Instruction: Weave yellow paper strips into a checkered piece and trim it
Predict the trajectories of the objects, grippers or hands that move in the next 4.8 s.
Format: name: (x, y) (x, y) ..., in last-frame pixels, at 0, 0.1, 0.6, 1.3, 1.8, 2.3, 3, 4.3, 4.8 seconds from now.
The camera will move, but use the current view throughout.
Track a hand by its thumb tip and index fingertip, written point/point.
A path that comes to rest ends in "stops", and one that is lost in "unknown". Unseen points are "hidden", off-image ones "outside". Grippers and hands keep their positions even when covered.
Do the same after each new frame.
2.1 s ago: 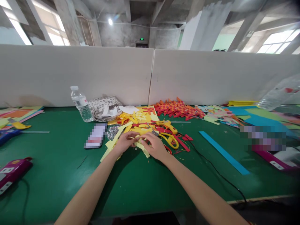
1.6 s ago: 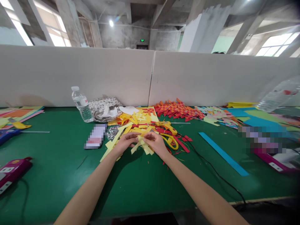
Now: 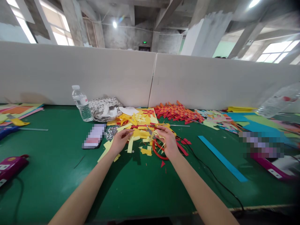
pale yellow paper strip: (158, 143) (158, 143) (159, 143) (159, 141) (159, 144) (151, 152) (153, 147) (155, 148) (152, 148)
left hand: (133, 133)/(134, 132) (134, 133)/(134, 133) (137, 139)/(135, 135) (137, 139)/(136, 136) stops
right hand: (157, 130)/(158, 128) (156, 131)/(157, 129) (156, 132)/(158, 130) (155, 130)/(157, 130) (155, 130)/(157, 130) (152, 134)/(155, 132) (154, 138)/(149, 137) (155, 134)/(150, 134) (149, 137)/(150, 134)

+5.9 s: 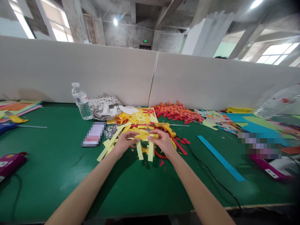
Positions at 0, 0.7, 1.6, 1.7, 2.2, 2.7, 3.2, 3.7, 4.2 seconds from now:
woven yellow paper piece: (126, 138) (126, 138) (131, 141) (131, 141) (132, 142) (132, 142) (122, 127) (127, 131) (125, 128)
pale yellow paper strip: (151, 149) (151, 148) (147, 150) (147, 151) (147, 152) (145, 154) hidden hidden hidden
left hand: (141, 139)/(139, 135) (141, 137)/(139, 135) (144, 140)/(143, 136) (143, 139)/(143, 137) (144, 140)/(142, 139) (145, 141)/(142, 139) (121, 125)/(117, 122) (124, 126)/(124, 122) (124, 126)/(122, 120)
right hand: (149, 137)/(149, 134) (149, 136)/(149, 135) (148, 139)/(149, 138) (148, 139)/(148, 138) (147, 139)/(147, 139) (146, 139)/(146, 133) (154, 131)/(154, 130) (138, 139)/(134, 137) (138, 138)/(134, 136)

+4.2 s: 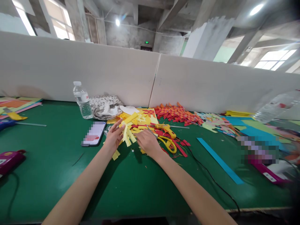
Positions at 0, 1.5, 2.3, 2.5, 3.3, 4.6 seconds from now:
woven yellow paper piece: (126, 128) (131, 136) (133, 137) (134, 137) (135, 139) (138, 141)
pale yellow paper strip: hidden (151, 134) (144, 139) (143, 141) (145, 146) (149, 149)
left hand: (125, 126)/(123, 120) (134, 133)/(133, 128) (135, 134)/(133, 130) (136, 135)/(134, 132) (138, 139)/(137, 133) (142, 139)/(141, 137)
right hand: (138, 138)/(134, 137) (154, 131)/(156, 130) (145, 138)/(148, 133) (144, 137)/(148, 133) (143, 139)/(141, 138) (145, 138)/(143, 137)

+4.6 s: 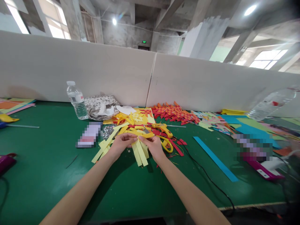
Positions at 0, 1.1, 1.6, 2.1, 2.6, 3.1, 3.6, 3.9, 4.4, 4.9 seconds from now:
left hand: (137, 138)/(137, 137) (138, 140)/(137, 136) (138, 140)/(138, 140) (138, 140)/(137, 141) (136, 137)/(135, 137) (136, 136)/(135, 137) (136, 136)/(135, 136) (136, 136)/(135, 136) (134, 133)/(133, 131) (135, 135)/(134, 128)
right hand: (141, 138)/(139, 136) (142, 136)/(141, 137) (140, 137)/(140, 137) (140, 138)/(141, 139) (142, 135)/(140, 139) (140, 137)/(143, 145) (140, 136)/(142, 142) (140, 137)/(142, 144) (142, 136)/(145, 144) (142, 136)/(148, 145)

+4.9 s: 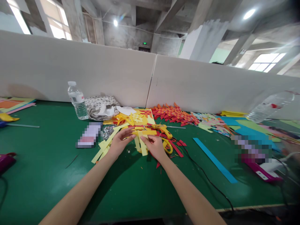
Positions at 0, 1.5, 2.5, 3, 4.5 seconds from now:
left hand: (135, 136)/(134, 129) (137, 139)/(138, 134) (139, 139)/(138, 136) (138, 140)/(138, 137) (135, 135)/(134, 135)
right hand: (142, 137)/(148, 145) (143, 136)/(142, 136) (145, 135)/(145, 135) (144, 135)/(144, 135) (141, 137)/(138, 138)

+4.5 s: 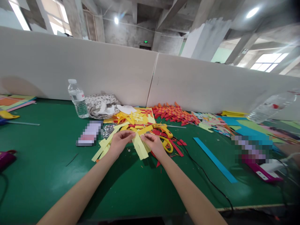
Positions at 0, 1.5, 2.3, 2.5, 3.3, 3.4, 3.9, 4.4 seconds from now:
woven yellow paper piece: (135, 137) (138, 135) (137, 141) (137, 139) (138, 139) (138, 139) (136, 141) (117, 128)
left hand: (136, 134)/(135, 134) (129, 128)/(129, 125) (140, 140)/(139, 139) (136, 133)/(137, 130) (140, 139)/(140, 134) (139, 138)/(139, 134) (140, 139)/(138, 139) (114, 123)/(115, 122)
right hand: (141, 136)/(139, 137) (147, 133)/(147, 132) (138, 145)/(138, 144) (140, 141)/(139, 138) (143, 139)/(142, 137) (142, 139)/(141, 138) (139, 144)/(138, 140) (145, 132)/(143, 132)

